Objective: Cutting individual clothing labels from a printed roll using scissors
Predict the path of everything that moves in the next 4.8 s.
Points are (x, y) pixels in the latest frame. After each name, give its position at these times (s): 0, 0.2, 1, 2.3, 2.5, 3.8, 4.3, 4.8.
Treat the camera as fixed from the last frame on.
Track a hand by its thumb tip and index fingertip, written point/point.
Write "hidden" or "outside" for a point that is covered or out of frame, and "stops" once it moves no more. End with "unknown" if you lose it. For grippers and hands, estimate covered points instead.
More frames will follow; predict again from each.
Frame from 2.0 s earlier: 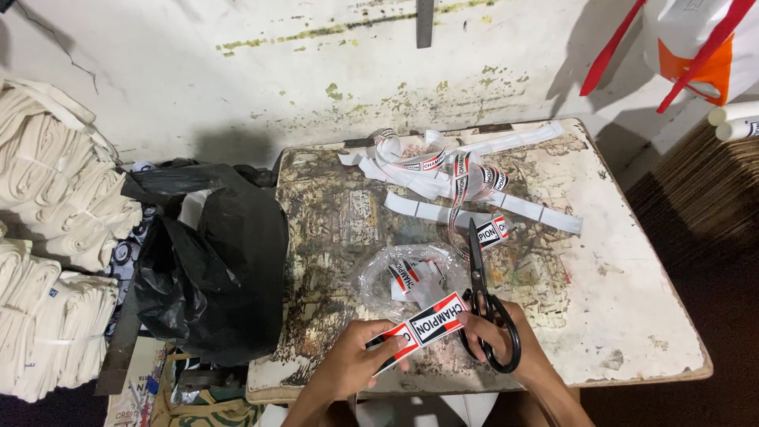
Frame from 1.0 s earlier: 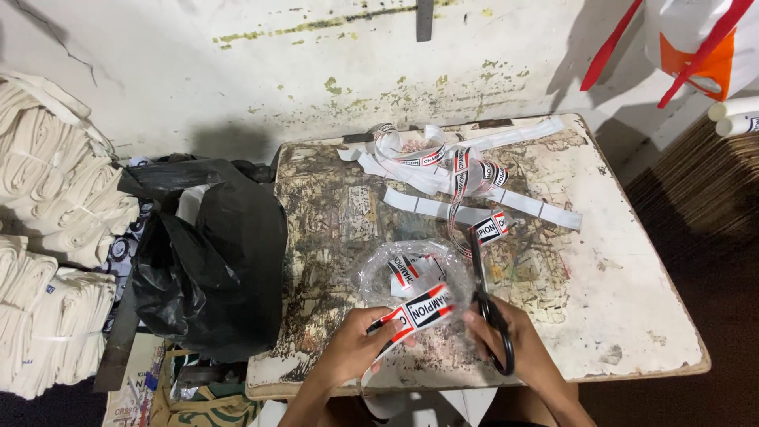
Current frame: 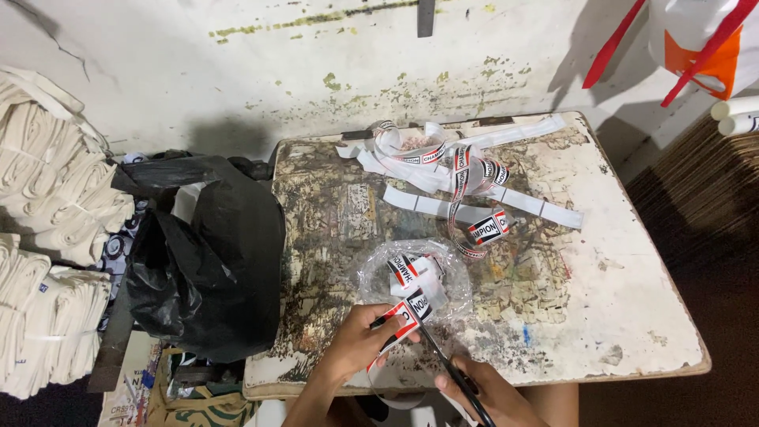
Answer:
black scissors: (440, 353) (441, 353) (442, 346) (468, 275) (471, 334) (438, 347) (438, 340) (440, 309)
strip of printed Champion labels: (397, 324) (398, 323) (404, 327) (396, 316) (393, 306) (401, 317) (403, 321) (410, 331)
left hand: (404, 317)/(417, 320) (404, 317)/(416, 316) (414, 319)/(422, 326) (393, 320)/(404, 322) (394, 303)/(405, 305) (407, 317)/(416, 318) (414, 314)/(420, 334) (424, 321)/(426, 341)
right hand: (436, 375)/(448, 392) (436, 373)/(453, 389) (434, 365)/(439, 374) (444, 293)/(459, 307) (468, 357)/(469, 363) (432, 359)/(439, 373) (431, 354)/(440, 365) (422, 325)/(433, 341)

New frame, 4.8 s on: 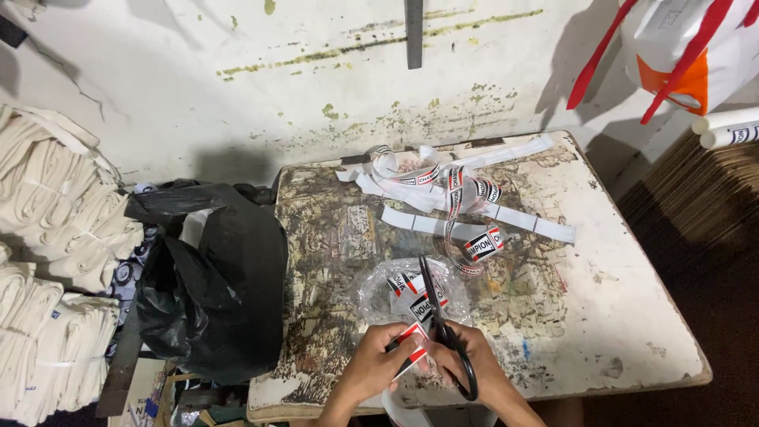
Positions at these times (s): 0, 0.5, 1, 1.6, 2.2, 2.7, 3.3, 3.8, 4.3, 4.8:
black scissors: (439, 323) (471, 297) (464, 388) (435, 370) (436, 368) (437, 368) (435, 365) (435, 357) (444, 341) (445, 318)
strip of printed Champion labels: (409, 345) (405, 341) (388, 325) (387, 333) (391, 335) (391, 336) (392, 334) (398, 334) (400, 335) (407, 348)
left hand: (423, 335)/(426, 354) (405, 348)/(413, 347) (393, 324)/(404, 327) (397, 328)/(408, 333) (402, 329)/(413, 332) (402, 330)/(414, 331) (401, 327)/(412, 335) (411, 328)/(418, 336) (413, 328)/(419, 337) (424, 340)/(427, 351)
right hand: (421, 339)/(433, 354) (452, 316)/(454, 327) (496, 423)/(495, 404) (438, 402)/(448, 406) (435, 395)/(456, 399) (436, 390)/(433, 396) (433, 385)/(464, 400) (433, 372)/(449, 387) (434, 365)/(459, 374) (429, 344)/(433, 350)

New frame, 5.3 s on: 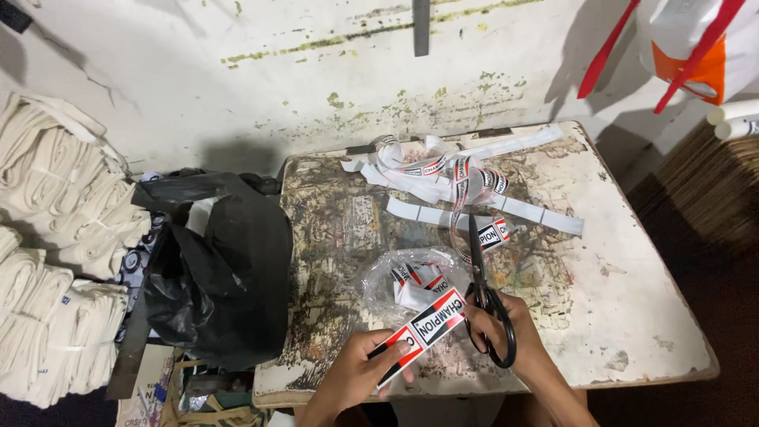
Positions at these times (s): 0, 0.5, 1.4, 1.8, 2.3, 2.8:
black scissors: (480, 286) (457, 370) (442, 354) (442, 355) (443, 352) (443, 342)
strip of printed Champion labels: (412, 337) (399, 308) (398, 320) (399, 322) (404, 325) (408, 321)
left hand: (409, 345)/(420, 337) (402, 308)/(414, 311) (407, 315)/(415, 329) (408, 316)/(415, 332) (414, 319)/(420, 332) (416, 316)/(423, 330)
right hand: (462, 309)/(464, 319) (465, 398)/(472, 383) (441, 367)/(434, 380) (441, 366)/(418, 361) (437, 366)/(449, 379) (436, 360)/(453, 373)

